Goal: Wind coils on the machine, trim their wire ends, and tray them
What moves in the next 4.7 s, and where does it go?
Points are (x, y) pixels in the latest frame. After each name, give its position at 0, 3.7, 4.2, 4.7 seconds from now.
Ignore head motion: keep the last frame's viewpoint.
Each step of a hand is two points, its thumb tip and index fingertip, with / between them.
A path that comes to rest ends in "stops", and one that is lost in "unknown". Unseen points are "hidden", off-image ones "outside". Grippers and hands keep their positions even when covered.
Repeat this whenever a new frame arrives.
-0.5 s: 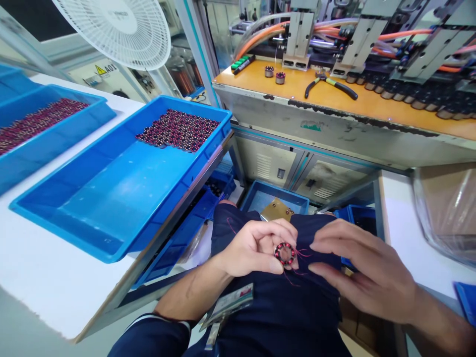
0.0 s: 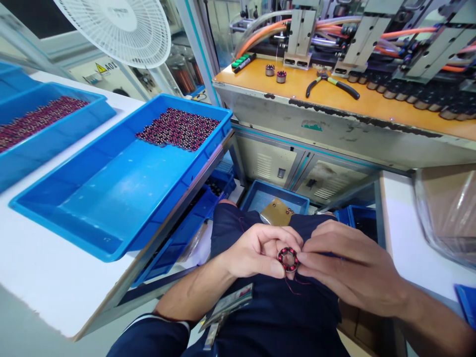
small red-wound stator coil: (288, 259) hidden hidden (272, 240)

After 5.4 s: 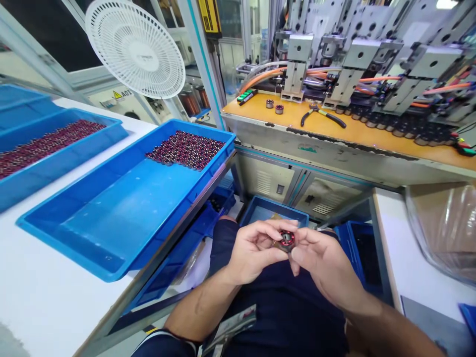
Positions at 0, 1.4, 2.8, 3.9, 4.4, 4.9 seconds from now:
small red-wound stator coil: (286, 240) (298, 241) (247, 212) (269, 223) stops
green and black wire cutters: (318, 112) (318, 112) (313, 118) (298, 257) (292, 257) (294, 256)
left hand: (290, 259)/(279, 244) (299, 253)/(303, 237) (249, 222)/(252, 217) (270, 234)/(273, 227) stops
right hand: (289, 249)/(285, 250) (309, 248)/(310, 253) (293, 118)/(317, 113) (303, 291)/(295, 249) (296, 284)/(285, 246) (298, 279)/(286, 246)

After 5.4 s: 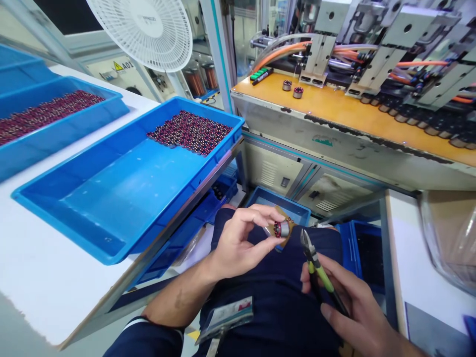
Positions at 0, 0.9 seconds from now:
green and black wire cutters: (315, 266) (302, 263)
right hand: (321, 300)/(313, 257) (312, 301)/(299, 255)

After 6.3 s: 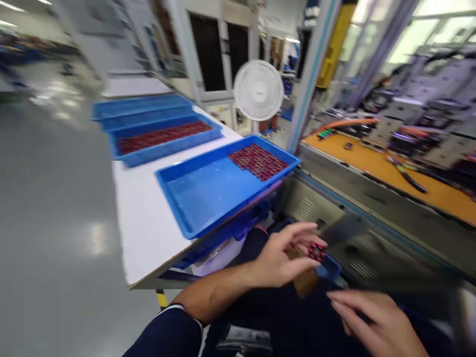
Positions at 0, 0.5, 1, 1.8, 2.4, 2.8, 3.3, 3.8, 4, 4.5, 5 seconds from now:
small red-wound stator coil: (316, 253) (333, 267) (338, 271) (337, 270) (338, 284) (341, 287) (354, 319) (349, 305) (349, 305) (349, 298) (351, 303)
left hand: (323, 273)/(318, 229) (332, 284)/(342, 242) (330, 282)/(340, 240) (340, 286)/(341, 261) (340, 296)/(347, 281) (342, 298)/(350, 282) (347, 332)/(358, 317) (347, 318)/(354, 302) (346, 319)/(356, 301) (346, 311)/(358, 288) (351, 322)/(363, 299)
right hand: (334, 307)/(325, 300) (337, 269)/(340, 270) (347, 275)/(350, 277) (360, 283)/(352, 290) (357, 276)/(365, 298) (360, 300)/(371, 323) (342, 295)/(348, 302) (358, 295)/(363, 312) (355, 298)/(356, 315) (361, 300)/(363, 312) (362, 305)/(364, 320)

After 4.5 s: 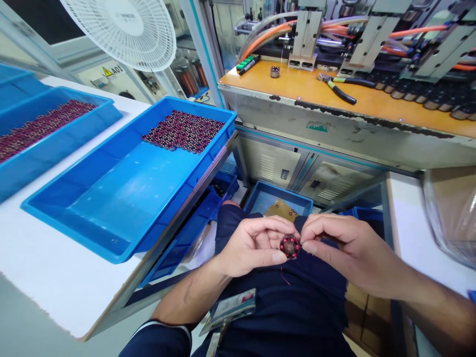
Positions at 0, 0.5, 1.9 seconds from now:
left hand: (287, 263)/(296, 234) (294, 270)/(301, 244) (292, 266)/(298, 235)

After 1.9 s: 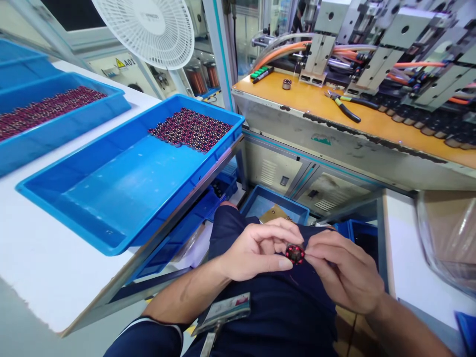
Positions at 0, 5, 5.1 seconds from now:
small red-wound stator coil: (295, 254) (281, 237) (277, 231)
left hand: (294, 271)/(302, 242) (284, 268)/(276, 241) (280, 252)/(272, 236)
right hand: (311, 254)/(306, 257) (293, 250)/(291, 252) (289, 245)/(291, 258)

